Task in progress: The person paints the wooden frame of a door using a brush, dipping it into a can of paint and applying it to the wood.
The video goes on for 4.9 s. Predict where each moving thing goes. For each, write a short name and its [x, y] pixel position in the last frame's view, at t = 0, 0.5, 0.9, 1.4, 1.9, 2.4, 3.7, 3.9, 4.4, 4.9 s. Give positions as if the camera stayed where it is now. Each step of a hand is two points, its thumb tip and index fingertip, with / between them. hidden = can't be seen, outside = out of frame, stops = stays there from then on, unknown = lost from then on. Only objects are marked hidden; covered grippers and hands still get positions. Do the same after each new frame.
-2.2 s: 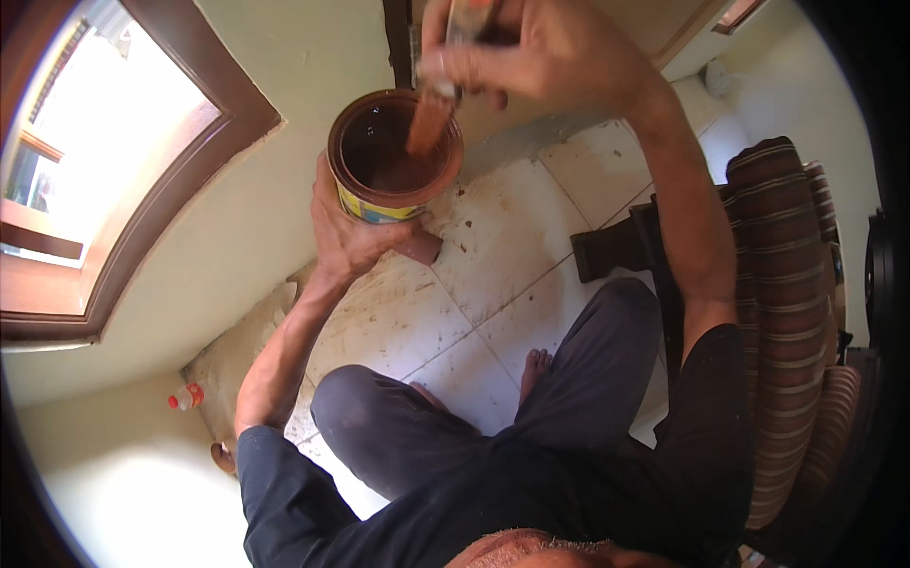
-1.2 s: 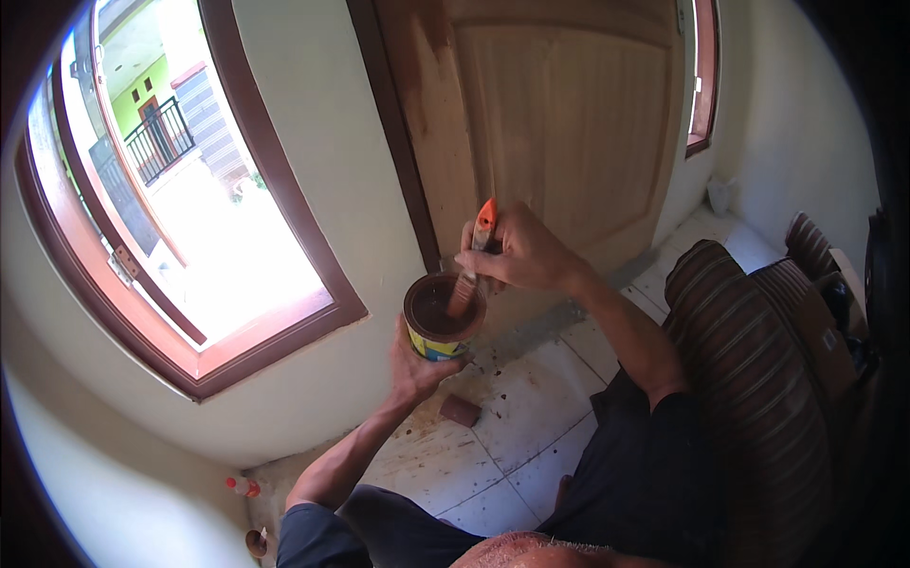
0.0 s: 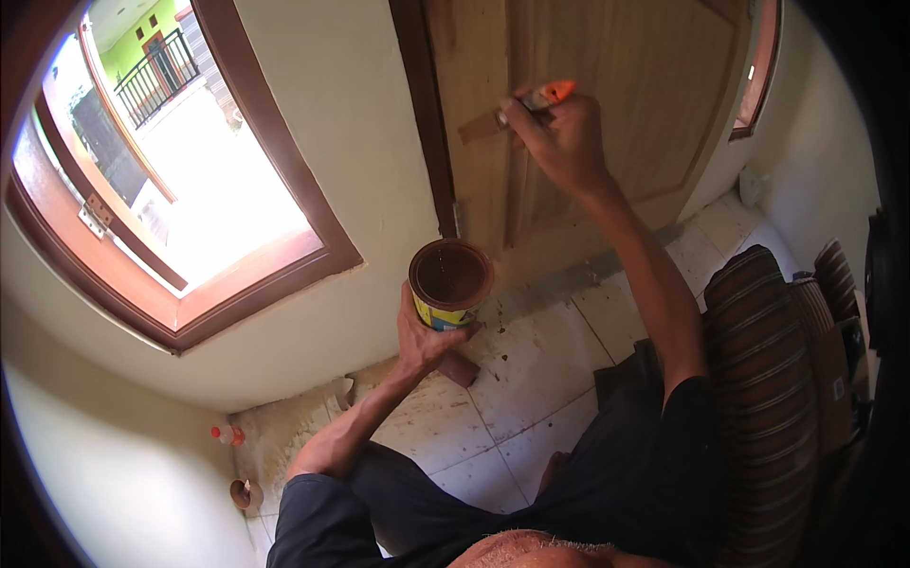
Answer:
open paint can with yellow label: [449, 283] [443, 292] [438, 292] [430, 296] [427, 295] [424, 292] [404, 304] stops
paintbrush with orange-tipped handle: [515, 112] [499, 9] [502, 160] [492, 105] [501, 45] [480, 180] [508, 224] [509, 219] [499, 219] [492, 221]
left hand: [477, 324]/[436, 275] [469, 335]/[426, 284] [466, 334]/[423, 284] [457, 339]/[421, 289] [454, 340]/[419, 293] [454, 333]/[422, 292] [429, 340]/[399, 305] [425, 341]/[392, 303] [425, 344]/[392, 306] [428, 341]/[401, 307]
right hand: [508, 103]/[518, 119] [466, 7]/[484, 18] [491, 161]/[497, 163] [472, 92]/[481, 97] [462, 29]/[481, 47] [471, 173]/[480, 179] [509, 227]/[507, 219] [517, 219]/[510, 213] [509, 226]/[499, 213] [499, 226]/[492, 214]

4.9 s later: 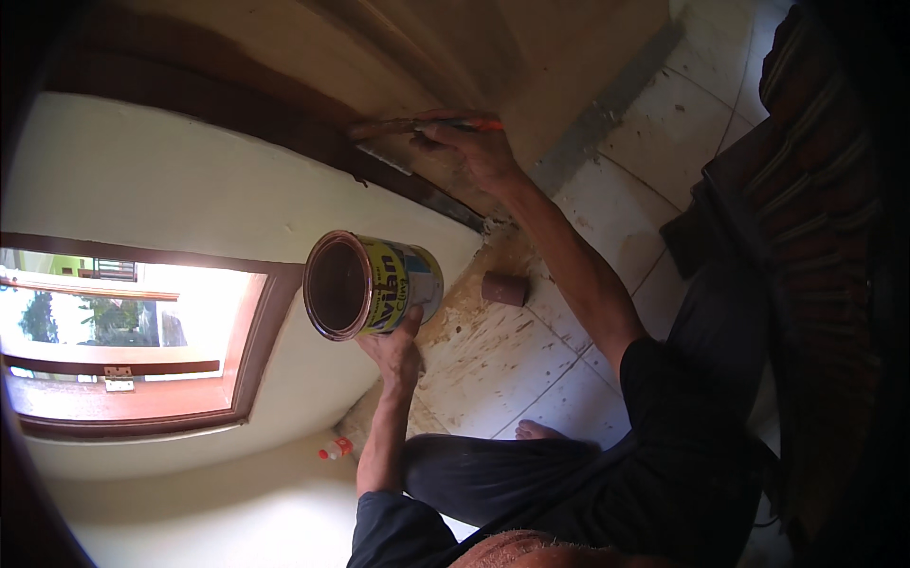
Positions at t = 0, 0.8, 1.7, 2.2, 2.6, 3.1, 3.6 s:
open paint can with yellow label: [371, 285] [369, 288] [368, 287] [366, 285] [381, 264] [415, 248] [416, 252]
paintbrush with orange-tipped handle: [424, 126] [439, 147] [454, 154] [409, 119] [440, 85] [339, 219] [357, 216]
left hand: [417, 310]/[378, 283] [411, 311]/[372, 285] [410, 312]/[362, 288] [415, 310]/[380, 281] [435, 289]/[379, 259] [464, 284]/[386, 241] [464, 286]/[385, 241]
right hand: [433, 127]/[420, 117] [445, 154]/[437, 144] [449, 160]/[444, 147] [406, 129]/[395, 116] [435, 91]/[432, 82] [340, 246]/[348, 222] [362, 241]/[374, 218]

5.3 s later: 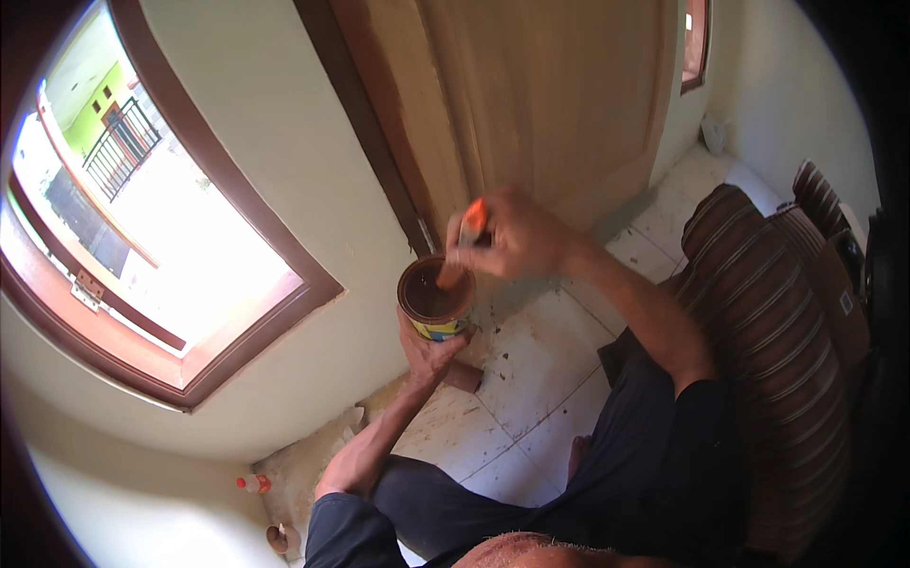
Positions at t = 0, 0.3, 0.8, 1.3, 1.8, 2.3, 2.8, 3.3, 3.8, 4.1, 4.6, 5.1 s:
paintbrush with orange-tipped handle: [462, 243] [464, 248] [452, 266] [474, 223] [492, 190] outside [450, 80] outside [468, 195] [441, 25] [469, 166] outside
right hand: [457, 256]/[466, 251] [455, 253]/[464, 254] [445, 269]/[453, 264] [460, 222]/[471, 227] [485, 178]/[488, 186] outside [441, 79]/[447, 81] outside [457, 190]/[466, 195] [415, 25]/[427, 38] [456, 163]/[470, 172] outside

